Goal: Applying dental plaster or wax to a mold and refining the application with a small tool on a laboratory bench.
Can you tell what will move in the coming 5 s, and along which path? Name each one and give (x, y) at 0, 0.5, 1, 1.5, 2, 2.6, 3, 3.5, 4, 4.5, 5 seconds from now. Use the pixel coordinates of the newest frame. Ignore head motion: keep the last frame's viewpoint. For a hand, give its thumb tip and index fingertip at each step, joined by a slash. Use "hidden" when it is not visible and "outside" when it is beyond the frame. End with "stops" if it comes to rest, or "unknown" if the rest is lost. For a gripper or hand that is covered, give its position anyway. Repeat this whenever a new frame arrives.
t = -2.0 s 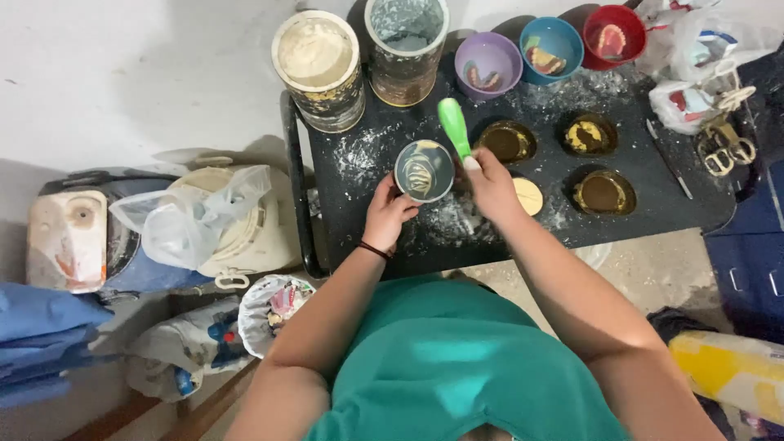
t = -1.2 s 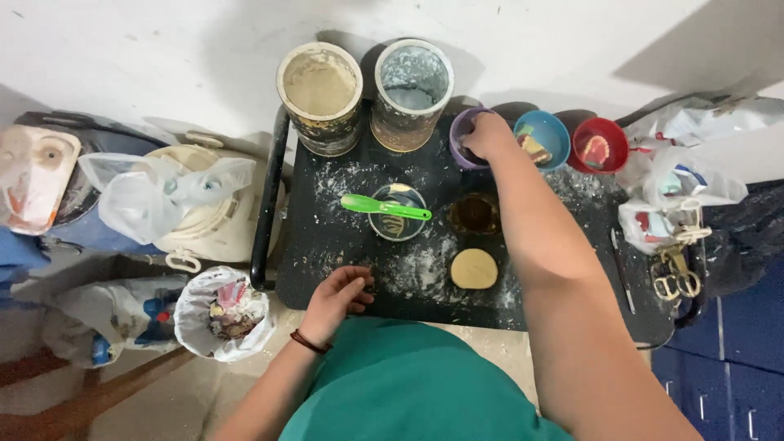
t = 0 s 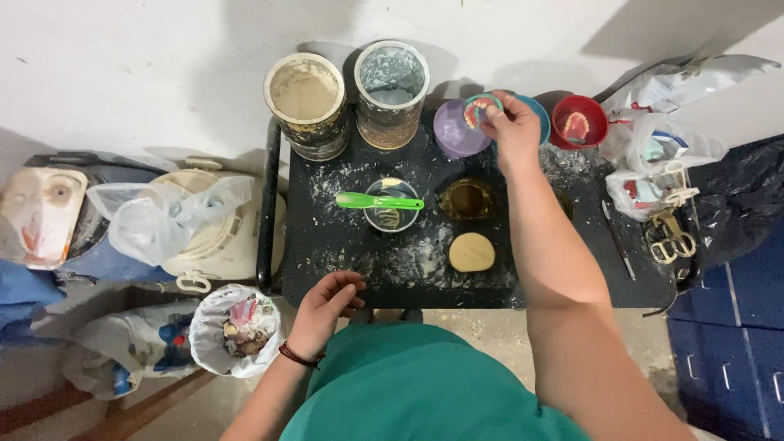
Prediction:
wax denture on teal cast: (483, 111) (525, 143) (699, 424) (644, 402) (559, 294) (475, 262) (471, 266) (477, 269) stops
dental flask filled with cream plaster: (472, 252) (472, 252) (472, 252) (472, 252) (472, 252) (470, 268) stops
left hand: (352, 287)/(359, 276) (328, 295)/(339, 289) (435, 315)/(446, 314) (491, 329)/(495, 320) (480, 288)/(462, 236) (468, 293)/(465, 230) (471, 301)/(468, 239) (469, 298)/(462, 264) (467, 295)/(460, 271) (469, 300)/(467, 270) (468, 299)/(467, 271)
right hand: (489, 106)/(493, 94) (545, 152)/(538, 144) (698, 436)/outside (644, 406)/(657, 408) (564, 307)/(583, 292) (486, 264)/(491, 253) (482, 271)/(486, 258) (503, 273)/(500, 267) (498, 275)/(491, 267) stops

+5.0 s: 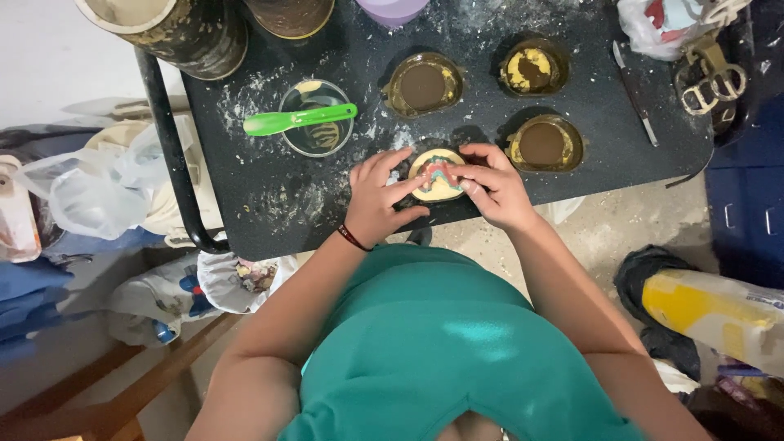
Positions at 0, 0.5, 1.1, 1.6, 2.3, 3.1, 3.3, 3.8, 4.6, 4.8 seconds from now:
wax denture on teal cast: (439, 173) (438, 174) (438, 174) (438, 174) (437, 175) (429, 178) (423, 186) (424, 174) stops
dental flask filled with cream plaster: (436, 175) (436, 175) (436, 175) (436, 175) (436, 175) (427, 178) (423, 186) (424, 174) stops
left hand: (432, 211)/(427, 176) (434, 215)/(427, 176) (432, 212)/(429, 175) (433, 215)/(430, 173) (432, 212)/(428, 175) (447, 242)/(420, 119) (427, 251)/(425, 128) (401, 193)/(388, 132) (393, 192)/(414, 181) (389, 191)/(413, 182)
right hand: (466, 180)/(453, 170) (465, 178)/(455, 170) (464, 179)/(454, 170) (463, 180)/(453, 171) (463, 179)/(453, 169) (478, 195)/(493, 154) (479, 170)/(491, 128) (476, 162)/(480, 126) (436, 170)/(442, 158) (435, 171)/(442, 157)

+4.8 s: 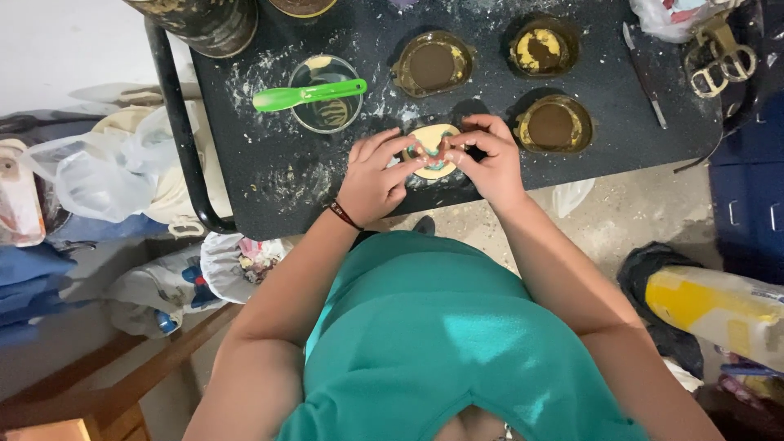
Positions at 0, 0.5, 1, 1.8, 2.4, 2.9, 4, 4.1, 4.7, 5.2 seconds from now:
wax denture on teal cast: (432, 157) (432, 156) (433, 156) (436, 159) (448, 150) (438, 160) (435, 152) stops
thin metal knife tool: (644, 76) (644, 76) (644, 76) (644, 76) (648, 82) (688, 116) (508, 169) (511, 168) (504, 163) (503, 187)
left hand: (398, 172)/(423, 163) (395, 173)/(424, 162) (395, 170)/(424, 162) (399, 173)/(424, 160) (398, 166)/(423, 147) (392, 173)/(411, 149) (415, 182)/(420, 152) (414, 183)/(422, 161) stops
right hand: (445, 151)/(452, 137) (445, 150)/(453, 135) (448, 149)/(454, 136) (448, 153)/(452, 139) (653, 103)/(646, 93) (653, 130)/(648, 125) (497, 165)/(495, 156) (499, 163)/(495, 155) (490, 159)/(487, 154) (486, 180)/(482, 174)

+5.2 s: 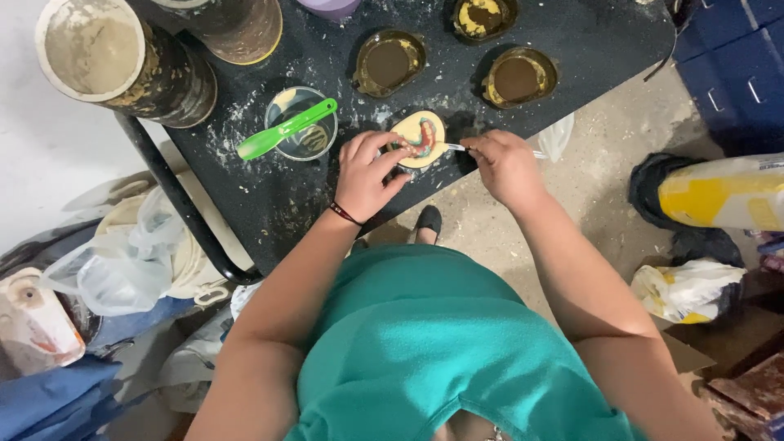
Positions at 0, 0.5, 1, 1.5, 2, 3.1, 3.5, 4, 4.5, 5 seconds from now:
thin metal knife tool: (490, 151) (466, 183) (347, 147) (446, 120) (471, 152) (444, 192) (369, 164) (378, 133) (450, 182) (465, 165)
left hand: (407, 173)/(408, 153) (406, 178)/(407, 152) (340, 170)/(288, 78) (351, 154)/(296, 77) (400, 170)/(402, 108) (400, 187)/(392, 122) (331, 180)/(272, 88) (342, 151)/(294, 81) (386, 210)/(386, 187) (382, 205)/(382, 185)
right hand: (472, 151)/(467, 146) (453, 179)/(447, 173) (356, 155)/(337, 138) (448, 120)/(444, 112) (467, 151)/(464, 142) (440, 182)/(434, 175) (375, 163)/(364, 151) (393, 134)/(372, 119) (443, 182)/(441, 170) (457, 167)/(452, 159)

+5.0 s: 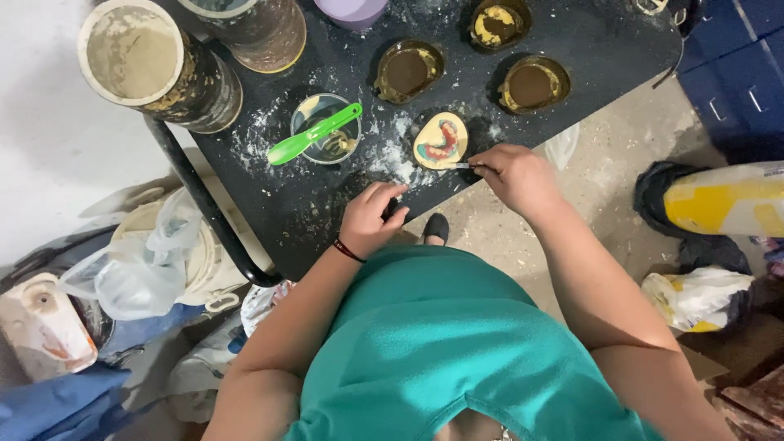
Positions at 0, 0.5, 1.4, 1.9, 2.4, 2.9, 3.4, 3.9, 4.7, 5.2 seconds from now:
thin metal knife tool: (490, 165) (506, 146) (493, 123) (484, 123) (483, 124) (504, 127) (502, 143) (498, 143) (508, 137) (511, 129)
left hand: (404, 206)/(405, 187) (404, 205)/(405, 186) (415, 156)/(415, 101) (420, 167)/(440, 144) (419, 170)/(440, 145) (411, 165)/(429, 133) (414, 166)/(437, 139) (415, 168)/(441, 143) stops
right hand: (479, 168)/(474, 161) (481, 155)/(480, 150) (473, 127)/(471, 122) (460, 129)/(467, 125) (460, 129)/(470, 127) (488, 131)/(486, 124) (479, 150)/(481, 147) (482, 150)/(482, 146) (495, 142)/(495, 137) (499, 132)/(498, 124)

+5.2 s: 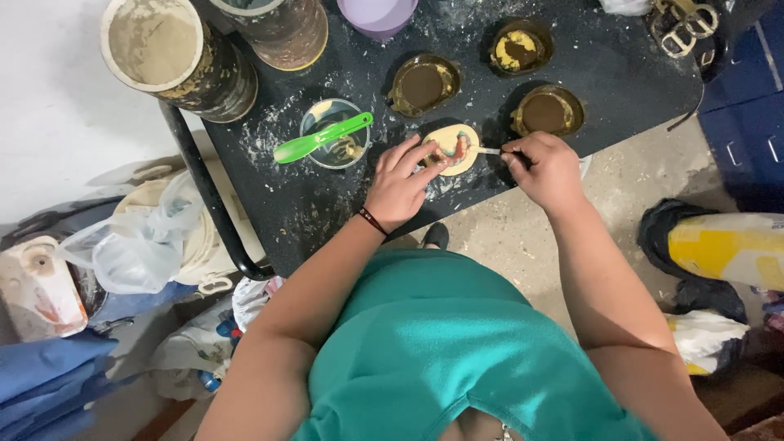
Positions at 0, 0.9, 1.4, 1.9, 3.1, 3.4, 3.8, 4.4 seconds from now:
thin metal knife tool: (519, 154) (519, 165) (512, 191) (459, 181) (496, 191) (504, 195) (452, 182) (372, 164)
left hand: (420, 182)/(446, 163) (431, 178)/(436, 125) (456, 181)/(453, 123) (371, 174)/(355, 116) (419, 214)/(426, 193) (414, 216)/(421, 197) (343, 184)/(324, 101) (344, 177)/(311, 100)
right hand: (506, 155)/(507, 148) (507, 165)/(505, 155) (504, 189)/(502, 180) (447, 177)/(448, 165) (487, 187)/(484, 177) (498, 196)/(497, 185) (383, 134)/(377, 143) (371, 169)/(366, 163)

